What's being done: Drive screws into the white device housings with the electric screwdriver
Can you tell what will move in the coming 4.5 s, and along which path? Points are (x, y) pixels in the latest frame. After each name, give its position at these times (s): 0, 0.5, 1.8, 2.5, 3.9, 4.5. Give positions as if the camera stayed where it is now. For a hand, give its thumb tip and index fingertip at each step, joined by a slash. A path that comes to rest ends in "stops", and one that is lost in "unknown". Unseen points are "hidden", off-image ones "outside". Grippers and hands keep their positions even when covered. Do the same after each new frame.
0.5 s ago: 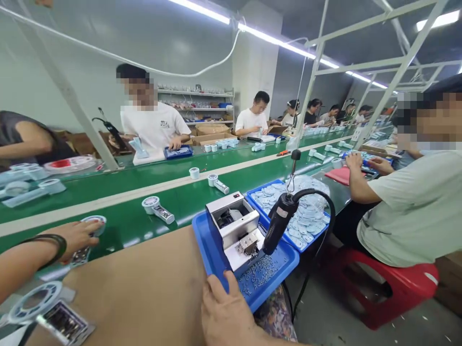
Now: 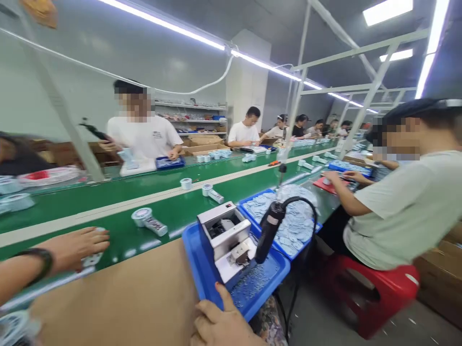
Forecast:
white device housing: hidden hidden (124, 328) (179, 292) (167, 295) (172, 293)
small white end cover: hidden (197, 309) (177, 294) (181, 284) (164, 292) (167, 292)
right hand: outside (187, 313)/(192, 310) (172, 283)/(181, 283) (264, 240)/(260, 224) (250, 226)/(258, 226) (249, 233)/(256, 236)

